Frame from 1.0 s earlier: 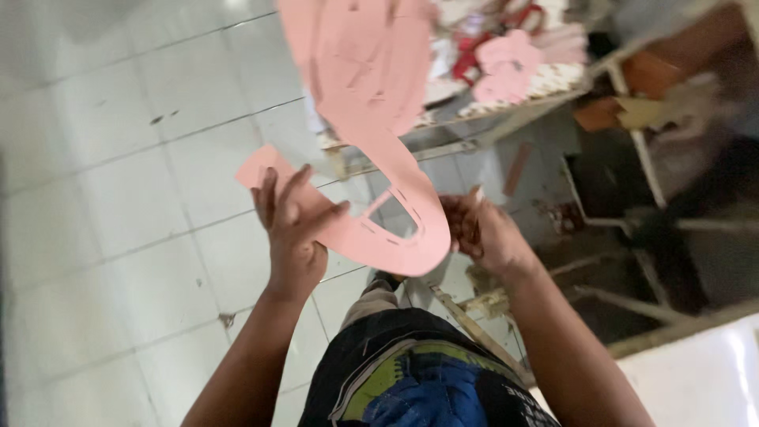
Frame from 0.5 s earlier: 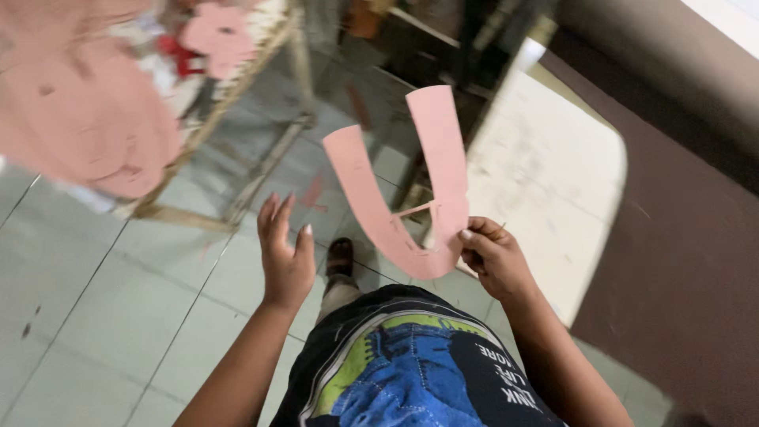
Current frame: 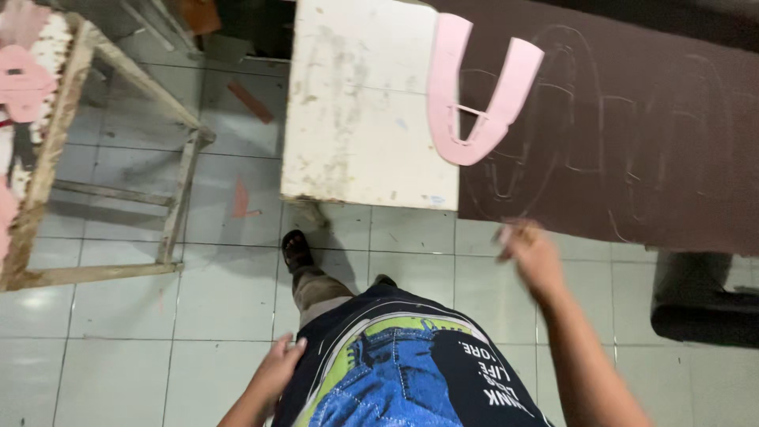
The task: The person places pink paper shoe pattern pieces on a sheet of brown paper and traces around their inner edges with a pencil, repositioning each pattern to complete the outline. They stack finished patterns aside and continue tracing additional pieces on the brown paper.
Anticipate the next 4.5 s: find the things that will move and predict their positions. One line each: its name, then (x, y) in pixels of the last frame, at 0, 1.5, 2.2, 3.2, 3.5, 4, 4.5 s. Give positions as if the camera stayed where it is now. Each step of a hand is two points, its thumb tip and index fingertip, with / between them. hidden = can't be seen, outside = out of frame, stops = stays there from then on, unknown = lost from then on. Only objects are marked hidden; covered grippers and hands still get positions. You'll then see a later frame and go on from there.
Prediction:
pink U-shaped shoe pattern: (471, 111) (471, 111) (471, 111) (471, 111) (471, 111) (467, 174) (482, 162)
large brown paper sheet: (617, 130) (617, 130) (623, 145) (588, 168) (605, 162) (580, 159) (581, 111)
left hand: (308, 332)/(297, 327) (381, 246)/(372, 250) (457, 207)/(451, 221) (476, 256)/(471, 272) (490, 245)/(472, 240) (462, 203)/(460, 196) (478, 189)/(479, 174)
right hand: (498, 224)/(496, 230) (564, 314)/(554, 323) (746, 237)/(744, 246) (752, 273)/outside (757, 272)/outside (749, 274)/outside (722, 109)/(714, 99)

